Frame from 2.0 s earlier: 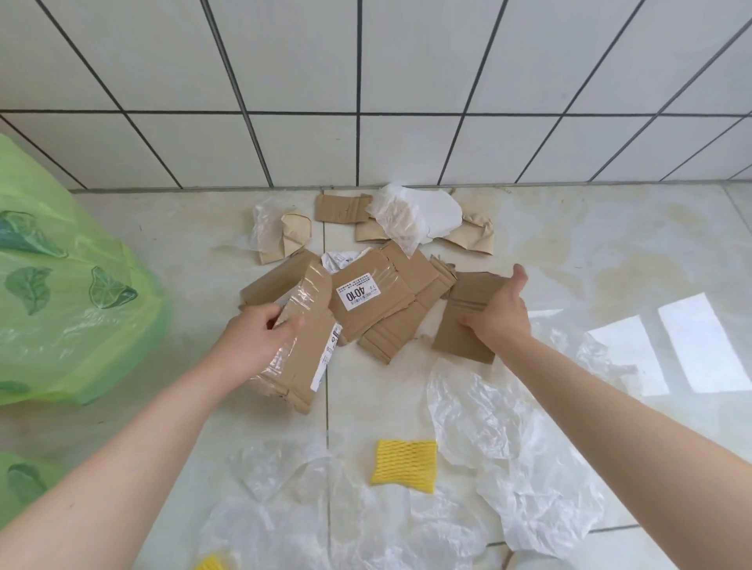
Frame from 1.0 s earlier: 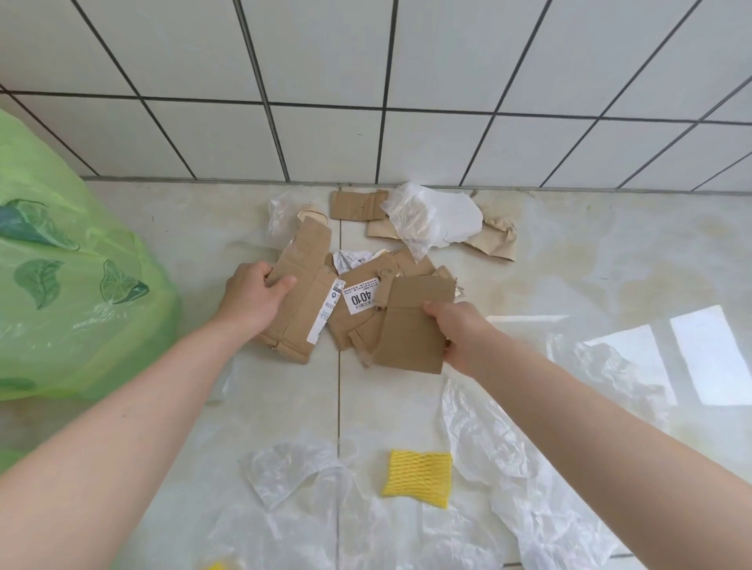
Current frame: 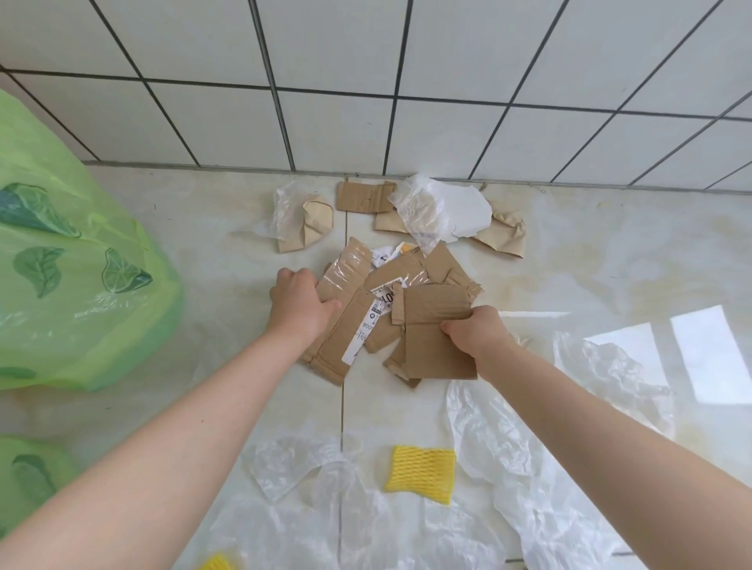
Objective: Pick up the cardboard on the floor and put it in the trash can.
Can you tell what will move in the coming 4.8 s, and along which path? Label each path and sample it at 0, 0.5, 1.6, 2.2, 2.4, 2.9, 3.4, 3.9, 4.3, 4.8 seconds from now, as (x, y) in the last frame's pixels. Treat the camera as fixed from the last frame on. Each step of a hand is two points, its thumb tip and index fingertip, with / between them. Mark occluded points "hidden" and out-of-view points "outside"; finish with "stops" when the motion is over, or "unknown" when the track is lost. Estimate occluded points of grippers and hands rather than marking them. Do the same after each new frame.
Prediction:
taped cardboard with label strip: (344, 315) (292, 319) hidden hidden hidden hidden outside outside outside hidden
plain cardboard rectangle: (435, 331) (440, 335) outside outside outside outside outside outside outside hidden
narrow corrugated cardboard strip: (456, 280) (462, 288) hidden hidden outside hidden outside outside outside hidden
left hand: (338, 299)/(318, 293) (290, 306)/(267, 295) unknown
right hand: (447, 324)/(454, 324) (454, 326)/(459, 324) outside unknown

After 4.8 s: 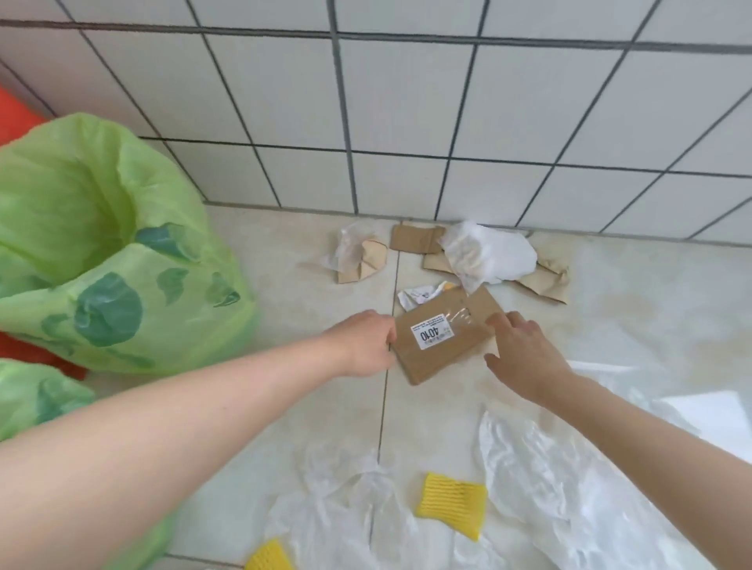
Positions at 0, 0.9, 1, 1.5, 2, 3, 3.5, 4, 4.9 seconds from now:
cardboard with 4010 label: (444, 330) (453, 362) (454, 366) (456, 398) (460, 395) (531, 328) (541, 332) (539, 385) (542, 340)
flattened tan paper cup: (365, 261) (384, 274) (389, 290) (372, 326) (368, 337) (380, 329) (422, 269) (402, 310) (400, 317)
small cardboard scrap: (417, 239) (417, 239) (417, 239) (417, 239) (417, 239) (417, 239) (436, 237) (412, 268) (413, 307)
crumpled brown paper cup: (548, 280) (548, 280) (548, 280) (548, 280) (548, 280) (548, 280) (548, 280) (532, 325) hidden
small clear plastic wrapper: (345, 246) (345, 246) (380, 260) (386, 298) (381, 280) stops
left hand: (391, 352)/(392, 337) (367, 302)/(381, 281) (367, 320)/(376, 300) (365, 362)/(372, 325) (362, 311)/(350, 327) (389, 322)/(380, 309) (430, 242)/(420, 241) (416, 280)/(407, 268) (410, 329)/(398, 282)
right hand: (489, 355)/(488, 323) (472, 379)/(460, 320) (481, 394)/(468, 331) (488, 430)/(471, 370) (469, 412)/(458, 352) (515, 333)/(546, 320) (523, 300)/(540, 298) (522, 355)/(543, 355) (530, 350)/(555, 313)

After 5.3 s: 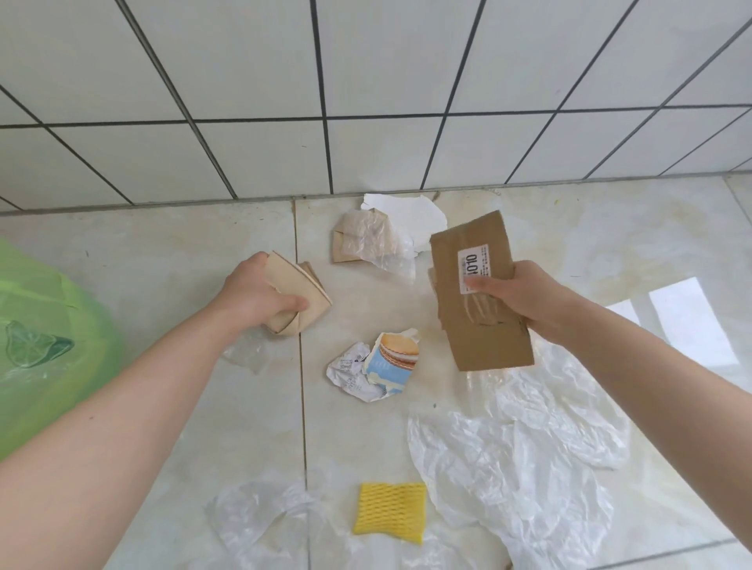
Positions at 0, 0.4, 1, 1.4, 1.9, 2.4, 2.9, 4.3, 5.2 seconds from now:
cardboard with 4010 label: (482, 291) (428, 361) (417, 366) (450, 286) (486, 378) (458, 249) (436, 233) outside hidden
flattened tan paper cup: (296, 295) (340, 370) (348, 382) (322, 310) (318, 287) (339, 233) (361, 245) outside hidden
small cardboard scrap: (310, 274) (358, 344) (345, 307) (337, 283) hidden hidden hidden hidden hidden
crushed brown paper cup: (358, 237) (358, 237) (358, 237) (358, 237) (358, 237) (358, 237) (376, 220) outside outside
torn white paper: (414, 217) (414, 217) (414, 217) (414, 217) (414, 217) (414, 217) (390, 198) outside hidden
crumpled printed white paper: (349, 371) (353, 354) (359, 329) (363, 311) (357, 292) (379, 235) hidden hidden hidden
blue and orange printed paper: (392, 360) (394, 335) (396, 305) (397, 288) (430, 388) (420, 230) hidden hidden hidden
left hand: (310, 304)/(279, 272) (354, 387)/(338, 354) (354, 392)/(331, 370) (337, 317)/(315, 290) (333, 282)/(317, 266) (363, 227)/(338, 224) (372, 236)/(350, 229) unknown
right hand: (466, 282)/(468, 282) (414, 344)/(411, 349) (401, 348)/(408, 339) (438, 275)/(442, 264) (465, 363)/(463, 357) (452, 241)/(451, 235) (429, 227)/(432, 221) outside unknown

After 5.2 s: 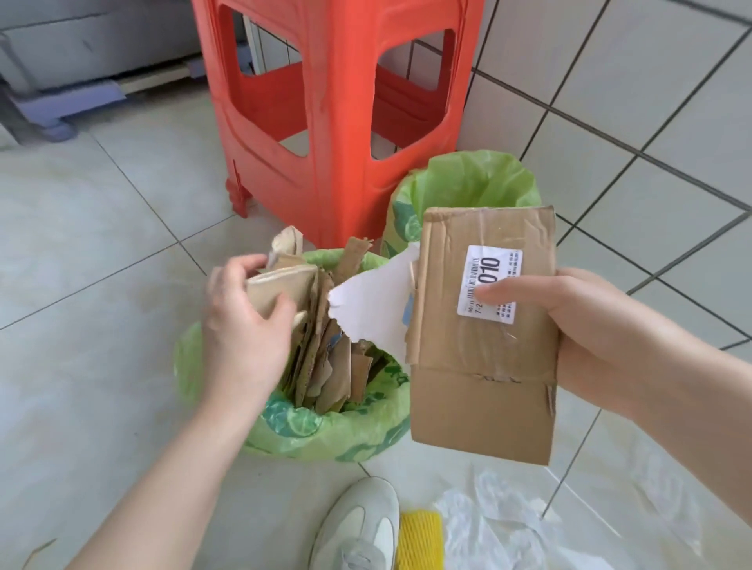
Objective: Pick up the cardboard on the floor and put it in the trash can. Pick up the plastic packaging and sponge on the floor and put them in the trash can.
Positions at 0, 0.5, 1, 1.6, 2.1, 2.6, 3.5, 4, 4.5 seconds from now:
cardboard with 4010 label: (484, 331) (493, 314) (472, 291) (363, 291) (353, 306) (356, 325) (335, 350) stops
flattened tan paper cup: (282, 294) hidden hidden hidden hidden hidden (328, 376) hidden hidden
torn white paper: (374, 306) (385, 298) (359, 265) (304, 302) (300, 301) (300, 301) (300, 301) hidden hidden
blue and orange printed paper: (408, 310) (409, 296) (393, 274) hidden hidden hidden hidden (341, 355) (341, 355)
crinkled clear plastic sheet: (493, 529) (493, 529) (493, 529) (493, 529) (493, 529) (493, 529) (493, 529) (493, 529) (489, 500)
left hand: (283, 294)/(268, 260) (329, 336)/(312, 299) (347, 365)/(326, 314) (278, 321)/(293, 315) (373, 392)/(329, 285) (361, 395)/(339, 325) (531, 521)/(539, 514) outside outside/(534, 554)
right hand: (474, 300)/(457, 277) (473, 271)/(458, 245) (458, 254)/(442, 234) (368, 239)/(363, 245) (388, 251)/(393, 256) (381, 324)/(391, 303) (587, 568)/(565, 535) outside outside

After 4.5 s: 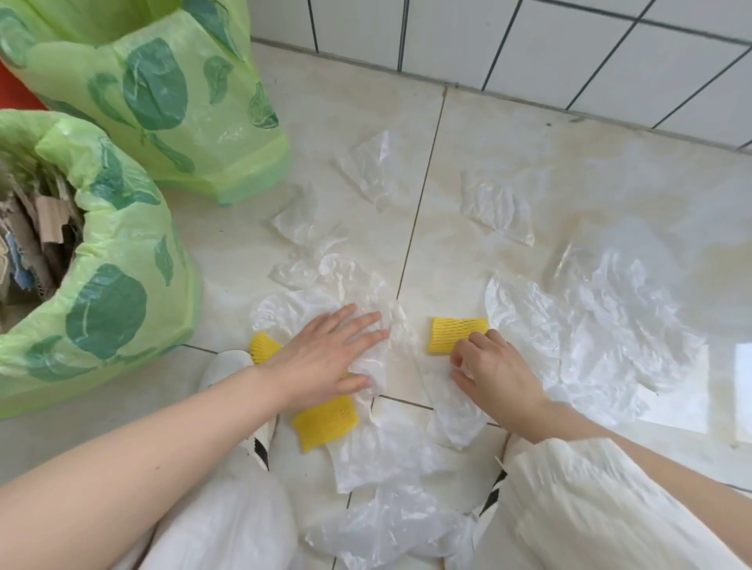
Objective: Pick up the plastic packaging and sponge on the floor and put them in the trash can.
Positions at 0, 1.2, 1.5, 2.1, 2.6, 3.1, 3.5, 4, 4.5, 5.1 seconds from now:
yellow foam net sleeve: (266, 348) (266, 348) (266, 348) (306, 377) (293, 336) (315, 320) (322, 334) (329, 350) (336, 364) (335, 373)
yellow foam net sleeve: (325, 422) (325, 422) (325, 422) (325, 422) (325, 422) (325, 422) (336, 431) (336, 440) (324, 399) (313, 404)
crinkled clear plastic sheet: (341, 308) (347, 312) (335, 310) (324, 314) stops
small white plastic film: (452, 405) (429, 353) (417, 384) (388, 428) (423, 356) (450, 334) hidden hidden hidden hidden
translucent plastic film: (382, 452) (382, 452) (382, 452) (341, 465) (348, 381) (404, 394) hidden hidden hidden hidden
translucent white plastic pouch: (388, 527) (388, 527) (388, 527) (388, 527) (388, 527) (388, 527) (388, 527) (391, 470) (387, 426) (382, 455)
left hand: (375, 375)/(388, 325) (329, 290)/(329, 285) (291, 272)/(258, 299) (294, 373)/(295, 338) (290, 338)/(287, 320) (311, 319)/(312, 293) (345, 441)/(371, 382) (337, 448)/(352, 402) (326, 411)/(328, 383) (324, 408)/(325, 387)
right hand: (462, 382)/(464, 371) (433, 339)/(444, 334) (388, 409)/(418, 356) (413, 484)/(398, 420) (424, 366)/(424, 350) (479, 341)/(439, 328) (461, 468)/(422, 412) (442, 447)/(422, 409) (431, 397)/(420, 371) (424, 446)/(398, 421)

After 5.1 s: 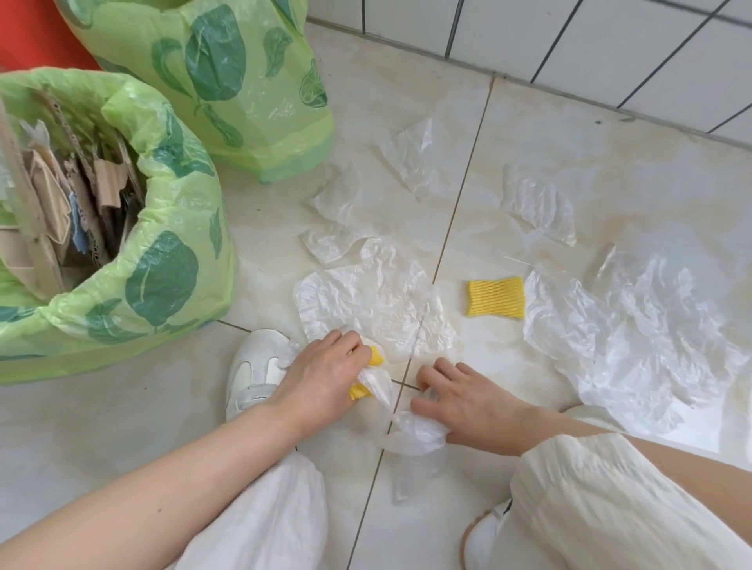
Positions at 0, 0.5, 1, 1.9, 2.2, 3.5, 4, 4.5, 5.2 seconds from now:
yellow foam net sleeve: (367, 360) (338, 330) (313, 262) outside hidden outside hidden hidden hidden
yellow foam net sleeve: (358, 388) (336, 344) (303, 263) outside hidden hidden hidden hidden hidden
large white plastic bag: (632, 335) (632, 335) (632, 335) (632, 335) (632, 335) (632, 335) (632, 335) (717, 318) outside
crinkled clear plastic sheet: (374, 303) (368, 283) (371, 256) outside outside outside hidden hidden hidden
translucent white plastic pouch: (415, 444) (400, 360) (422, 306) outside outside hidden hidden hidden hidden
clear plastic scrap: hidden hidden hidden (326, 294) (326, 294) (326, 294) (375, 283) (426, 272) hidden
left hand: (353, 394)/(356, 373) (345, 337)/(333, 320) (326, 256)/(312, 241) outside outside (400, 44)/(413, 36) (365, 308)/(385, 265) (437, 329)/(484, 286) (419, 285)/(457, 280)
right hand: (450, 440)/(426, 413) (445, 357)/(424, 325) (451, 301)/(442, 281) outside outside (465, 101)/(443, 74) (567, 340)/(585, 284) (583, 339)/(585, 299) (677, 241)/(691, 251)

